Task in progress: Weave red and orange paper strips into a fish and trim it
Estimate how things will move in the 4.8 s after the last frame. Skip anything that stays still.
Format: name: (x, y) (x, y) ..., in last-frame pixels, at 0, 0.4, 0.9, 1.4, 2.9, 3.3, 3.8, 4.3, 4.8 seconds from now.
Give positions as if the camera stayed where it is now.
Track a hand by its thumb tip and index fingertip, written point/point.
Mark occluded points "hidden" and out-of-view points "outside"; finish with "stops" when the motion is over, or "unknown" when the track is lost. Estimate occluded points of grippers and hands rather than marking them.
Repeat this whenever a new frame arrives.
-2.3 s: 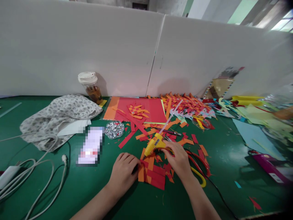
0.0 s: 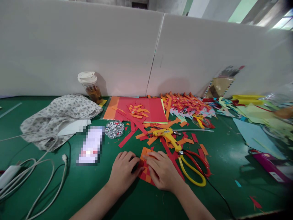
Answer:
yellow hot glue gun: (168, 135) (168, 135) (168, 135) (167, 134) (161, 150) stops
red and orange woven paper piece: (146, 168) (149, 168) (150, 169) (147, 163) (143, 160) stops
left hand: (140, 165)/(140, 162) (141, 166)/(142, 164) (143, 166)/(144, 162) (146, 177)/(152, 170) (136, 156)/(135, 156) (137, 162)/(142, 159) stops
right hand: (152, 168)/(142, 159) (158, 159)/(152, 155) (166, 147)/(166, 142) (167, 143)/(170, 137) (169, 159)/(165, 149) (174, 159)/(167, 148) stops

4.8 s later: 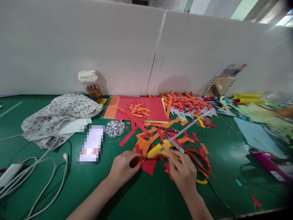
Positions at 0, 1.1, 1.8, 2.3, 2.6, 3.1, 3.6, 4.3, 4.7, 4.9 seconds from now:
yellow hot glue gun: (162, 149) (174, 141) stops
left hand: (138, 162)/(142, 157) (139, 158)/(140, 153) (143, 168)/(142, 162) (139, 165)/(142, 161) (134, 152)/(135, 157) (132, 153)/(131, 148) (135, 156)/(136, 146) (139, 161)/(144, 152) stops
right hand: (172, 157)/(165, 147) (161, 174)/(151, 172) (165, 169)/(157, 169) (171, 160)/(170, 156) (178, 156)/(180, 152) (175, 154)/(176, 150) (175, 155)/(175, 149) (155, 167)/(146, 159) (154, 167)/(147, 159) (153, 170)/(143, 161)

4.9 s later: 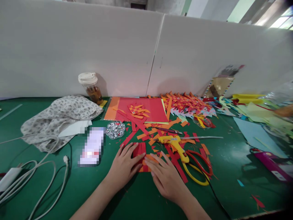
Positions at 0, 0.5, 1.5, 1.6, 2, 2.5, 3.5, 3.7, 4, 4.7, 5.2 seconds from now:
yellow hot glue gun: (174, 142) (174, 142) (174, 142) (174, 142) (174, 141) (166, 142) (162, 143) (162, 145) (162, 146) stops
left hand: (141, 163)/(145, 154) (141, 163)/(146, 154) (139, 163)/(146, 156) (140, 164)/(147, 158) (138, 167)/(147, 162) (141, 167)/(147, 163) (141, 166)/(147, 164) (140, 166)/(147, 164) (141, 166)/(147, 164) (141, 166)/(147, 164) (140, 165)/(147, 161)
right hand: (154, 172)/(144, 163) (154, 175)/(144, 165) (158, 171)/(152, 165) (167, 162)/(165, 155) (172, 147)/(181, 140) (170, 150)/(173, 141) (170, 152)/(172, 161) (170, 154)/(171, 161) (171, 157)/(169, 160) (171, 156)/(169, 159) (169, 155)/(170, 162)

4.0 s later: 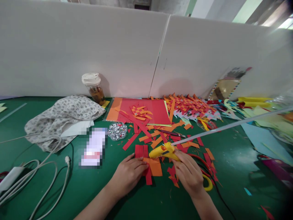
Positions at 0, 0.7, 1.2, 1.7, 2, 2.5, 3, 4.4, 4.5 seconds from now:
right hand: (175, 162)/(172, 164) (174, 160)/(172, 164) (173, 159)/(173, 167) (171, 157)/(173, 163) (172, 157)/(175, 164) (174, 158)/(175, 166) (174, 158)/(175, 167) (170, 157)/(175, 166) (171, 156)/(177, 166)

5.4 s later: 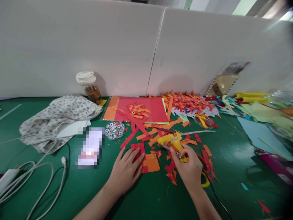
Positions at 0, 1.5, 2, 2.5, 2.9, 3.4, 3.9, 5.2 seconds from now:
yellow hot glue gun: (174, 141) (173, 143) (173, 143) (173, 143) (172, 142) (179, 141) (162, 137) (165, 146)
left hand: (141, 165)/(146, 155) (140, 166)/(144, 156) (141, 166)/(146, 160) (136, 160)/(138, 148) (136, 160)/(139, 153) (136, 160)/(139, 150) (166, 149)/(165, 145) (171, 158)/(169, 153)
right hand: (174, 150)/(182, 158) (151, 168)/(143, 163) (170, 150)/(178, 146) (173, 148)/(182, 144) (175, 151)/(183, 151) (177, 150)/(187, 157) (165, 151)/(166, 147) (171, 152)/(166, 149)

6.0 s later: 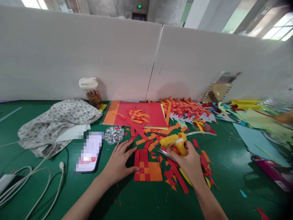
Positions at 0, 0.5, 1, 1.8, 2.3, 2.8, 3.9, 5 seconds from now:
yellow hot glue gun: (177, 142) (167, 141) (168, 141) (156, 148) (155, 148) (155, 148) (154, 149) (157, 144)
left hand: (137, 168)/(138, 148) (138, 167)/(141, 150) (137, 167)/(143, 157) (135, 171)/(140, 168) (134, 171)/(140, 168) (134, 174)/(140, 168) (136, 171)/(138, 169) (135, 169)/(136, 164)
right hand: (169, 149)/(176, 147) (162, 150)/(169, 147) (164, 149)/(170, 147) (160, 154)/(161, 147) (160, 154)/(159, 148) (162, 154)/(158, 148) (159, 155)/(158, 148) (160, 151)/(162, 144)

